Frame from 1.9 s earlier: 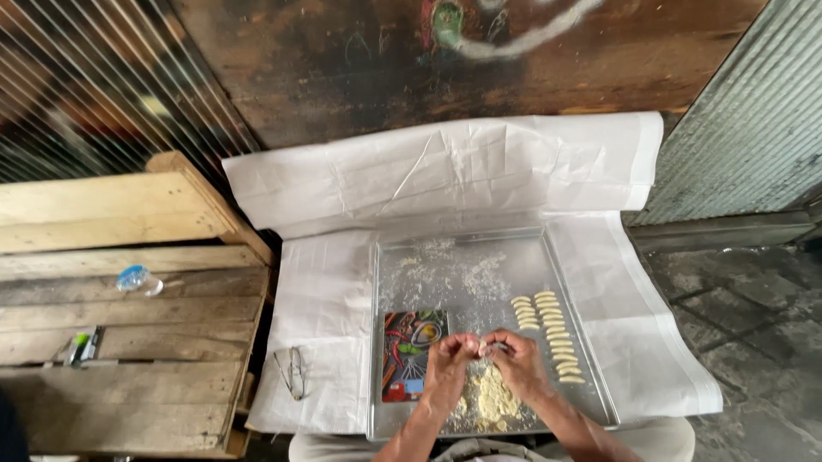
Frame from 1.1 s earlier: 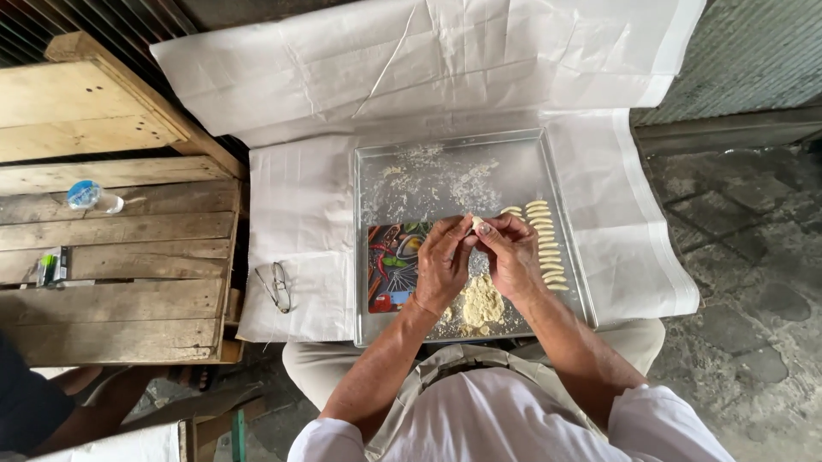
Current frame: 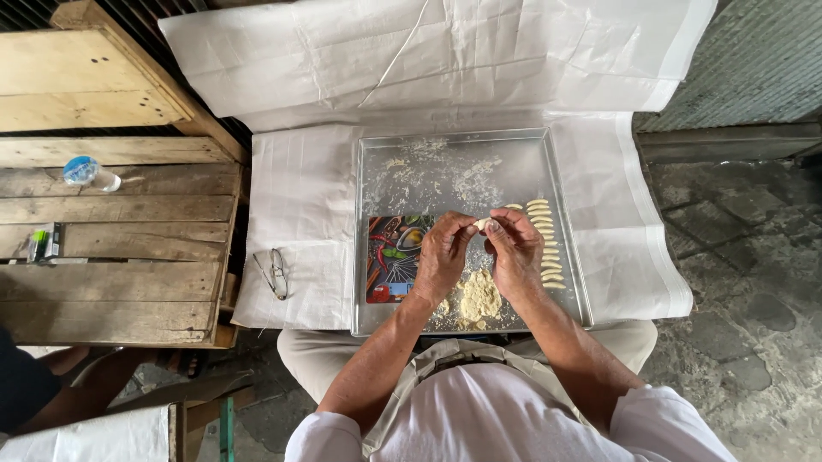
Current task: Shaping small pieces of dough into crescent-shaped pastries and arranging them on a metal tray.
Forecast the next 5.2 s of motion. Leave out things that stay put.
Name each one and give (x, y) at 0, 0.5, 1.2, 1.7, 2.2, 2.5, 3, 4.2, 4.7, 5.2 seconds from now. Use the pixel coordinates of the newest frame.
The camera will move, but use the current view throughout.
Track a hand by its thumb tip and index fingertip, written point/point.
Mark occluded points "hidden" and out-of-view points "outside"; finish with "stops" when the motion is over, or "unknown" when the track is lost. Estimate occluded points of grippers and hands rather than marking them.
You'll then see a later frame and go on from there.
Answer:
small piece of pale dough: (483, 223) (479, 226) (481, 228) (477, 238) (477, 256) (486, 253) (485, 252) (475, 255) (480, 253) (482, 257)
left hand: (475, 225)/(479, 224) (475, 228)/(482, 225) (482, 231)/(476, 225) (476, 234)/(473, 229) (467, 244)/(471, 265) (481, 244)/(491, 261) (486, 260)/(484, 246) (466, 249)/(479, 250) (479, 251)/(482, 256) (482, 254)/(488, 242)
right hand: (489, 222)/(486, 216) (486, 229)/(483, 232) (486, 233)/(479, 238) (483, 241)/(485, 236) (473, 258)/(475, 246) (480, 251)/(482, 251) (485, 254)/(485, 244) (475, 249)/(470, 245) (486, 251)/(483, 249) (482, 252)/(478, 264)

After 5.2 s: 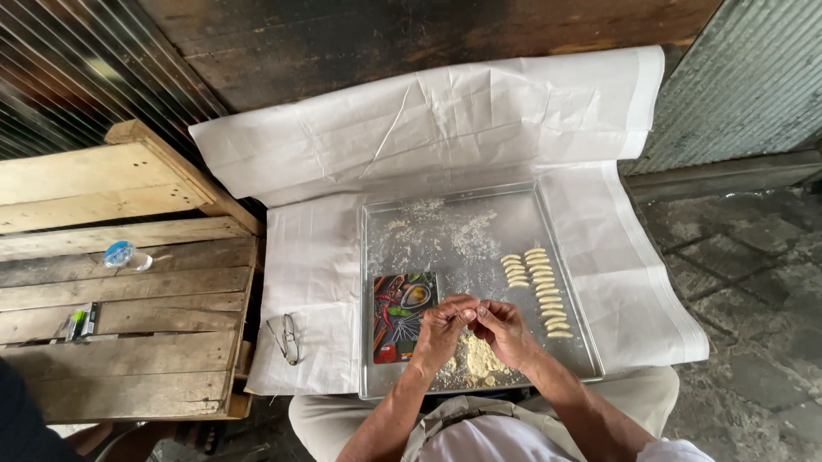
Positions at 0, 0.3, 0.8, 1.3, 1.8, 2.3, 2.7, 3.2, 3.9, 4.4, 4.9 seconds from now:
small piece of pale dough: (477, 312) (473, 302) (473, 311) (464, 312) (478, 311) (472, 307) (474, 290) (474, 281) (480, 287) (480, 283) (481, 299)
left hand: (474, 309)/(479, 297) (469, 308)/(476, 294) (471, 320)/(472, 300) (468, 317)/(472, 308) (477, 317)/(477, 309) (476, 311)/(475, 305) (482, 306)/(473, 283) (466, 276)/(477, 284) (478, 291)/(483, 284) (470, 281)/(475, 285) (482, 299)/(485, 296)
right hand: (477, 307)/(475, 319) (474, 309)/(468, 312) (472, 312)/(467, 314) (470, 315)/(468, 329) (478, 315)/(479, 324) (478, 308)/(475, 321) (471, 289)/(473, 311) (476, 278)/(483, 275) (482, 287)/(479, 289) (486, 282)/(481, 280) (486, 295)/(481, 290)

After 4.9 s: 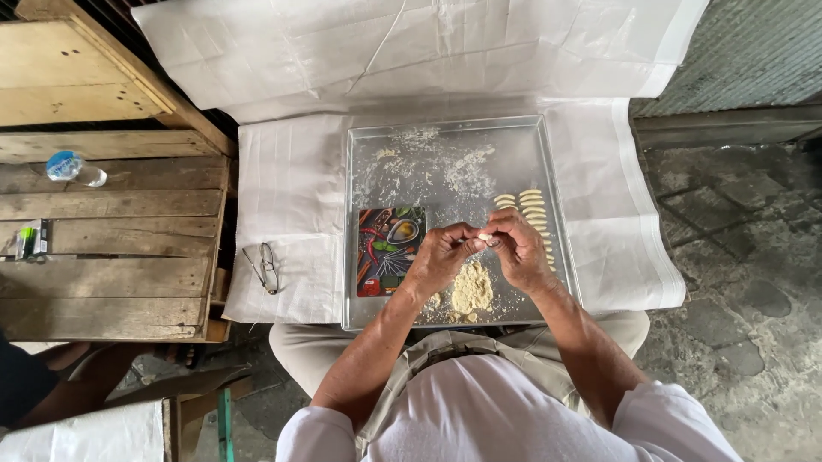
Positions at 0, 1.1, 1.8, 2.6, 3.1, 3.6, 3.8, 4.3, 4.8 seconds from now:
small piece of pale dough: (484, 237) (479, 252) (478, 252) (479, 247) (470, 260) (466, 261) (472, 262) (487, 257) (482, 248)
left hand: (487, 238)/(490, 235) (473, 249)/(482, 252) (477, 253)/(476, 257) (477, 245)/(482, 262) (463, 251)/(468, 267) (465, 252)/(470, 271) (470, 253)/(470, 275) (485, 250)/(481, 264) (483, 255)/(492, 239)
right hand: (489, 234)/(483, 228) (471, 259)/(474, 240) (470, 253)/(482, 252) (488, 242)/(476, 240) (472, 263)/(467, 250) (470, 258)/(467, 258) (471, 263)/(470, 254) (491, 251)/(487, 249) (490, 250)/(485, 260)

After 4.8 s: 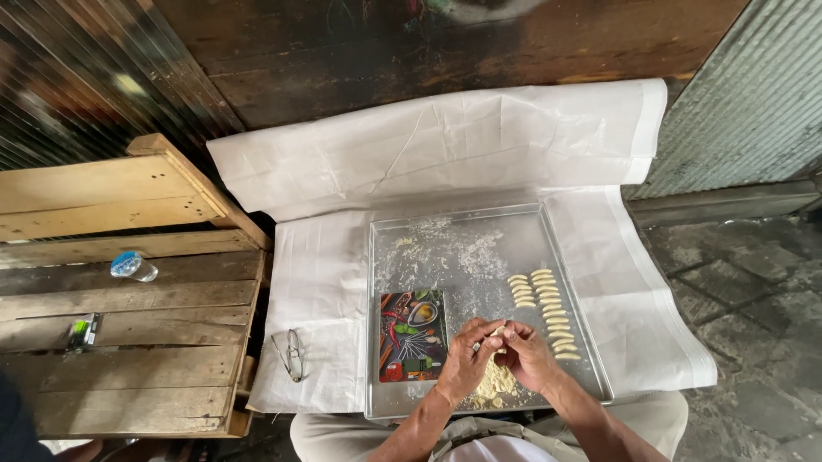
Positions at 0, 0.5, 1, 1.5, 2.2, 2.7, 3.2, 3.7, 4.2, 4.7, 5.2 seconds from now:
small piece of pale dough: (498, 331) (490, 333) (488, 337) (486, 337) (488, 338) (492, 346) (483, 333) (480, 335) (493, 312) (487, 310) (487, 319)
left hand: (498, 337)/(506, 322) (488, 333)/(483, 335) (482, 350)/(485, 329) (483, 341)/(482, 336) (492, 340)/(489, 337) (496, 353)/(495, 338) (483, 335)/(486, 332) (479, 340)/(483, 328) (481, 299)/(495, 306) (485, 311)/(487, 306) (483, 315)/(487, 313)
right hand: (506, 333)/(503, 343) (494, 333)/(488, 343) (487, 342)/(484, 354) (487, 346)/(482, 346) (491, 340)/(488, 344) (494, 350)/(488, 338) (486, 336)/(482, 333) (484, 342)/(479, 335) (497, 310)/(498, 305) (491, 312)/(485, 310) (493, 319)/(496, 307)

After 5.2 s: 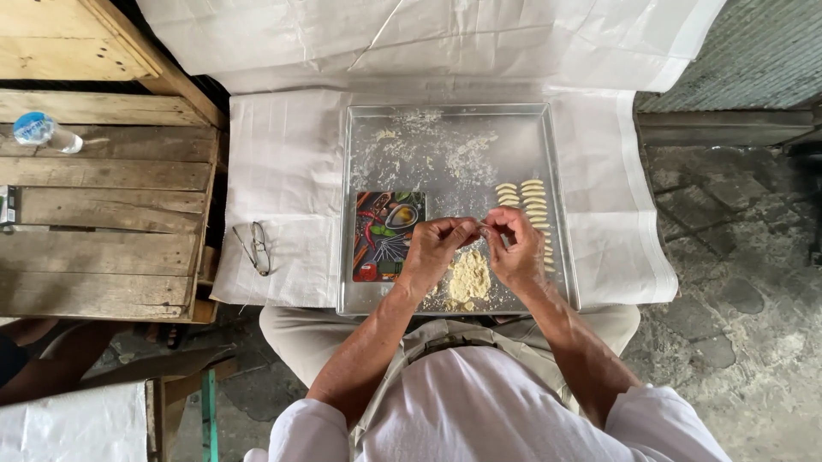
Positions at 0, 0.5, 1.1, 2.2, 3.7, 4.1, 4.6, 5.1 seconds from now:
small piece of pale dough: (480, 226) (482, 226) (484, 232) (475, 240) (487, 235) (481, 236) (474, 238) (480, 243)
left hand: (478, 222)/(482, 220) (472, 221)/(479, 216) (476, 226)/(483, 233) (475, 228)/(478, 242) (482, 229)/(486, 235) (472, 237)/(477, 229) (472, 239)/(472, 237) (476, 240)/(479, 249)
right hand: (485, 226)/(491, 214) (484, 229)/(486, 217) (483, 231)/(481, 231) (471, 242)/(476, 230) (490, 234)/(490, 235) (485, 236)/(479, 243) stops

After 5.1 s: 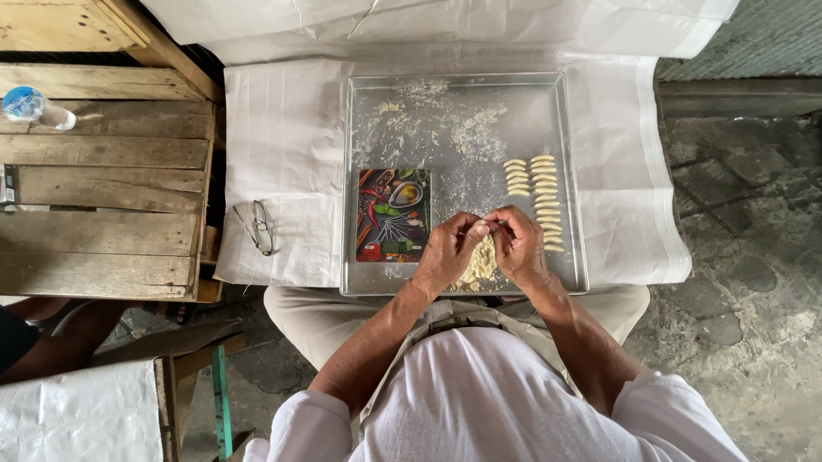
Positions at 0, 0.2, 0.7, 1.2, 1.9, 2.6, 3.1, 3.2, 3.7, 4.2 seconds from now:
small piece of pale dough: (484, 225) (482, 221) (483, 220) (487, 221) (479, 218) (477, 220) (477, 200) (480, 199) (488, 207) (491, 214)
left hand: (480, 222)/(483, 231) (475, 218)/(481, 227) (476, 214)/(483, 212) (483, 224)/(483, 214) (477, 222)/(481, 217) (481, 225)/(479, 215) (477, 210)/(477, 193) (484, 207)/(484, 189) (491, 212)/(491, 195) (485, 218)/(487, 208)
right hand: (487, 219)/(485, 219) (490, 217)/(483, 221) (489, 218)/(485, 212) (492, 219)/(491, 214) (484, 221)/(479, 217) (481, 224)/(476, 223) (494, 203)/(491, 194) (493, 200)/(498, 189) (495, 204)/(502, 194) (499, 208)/(493, 207)

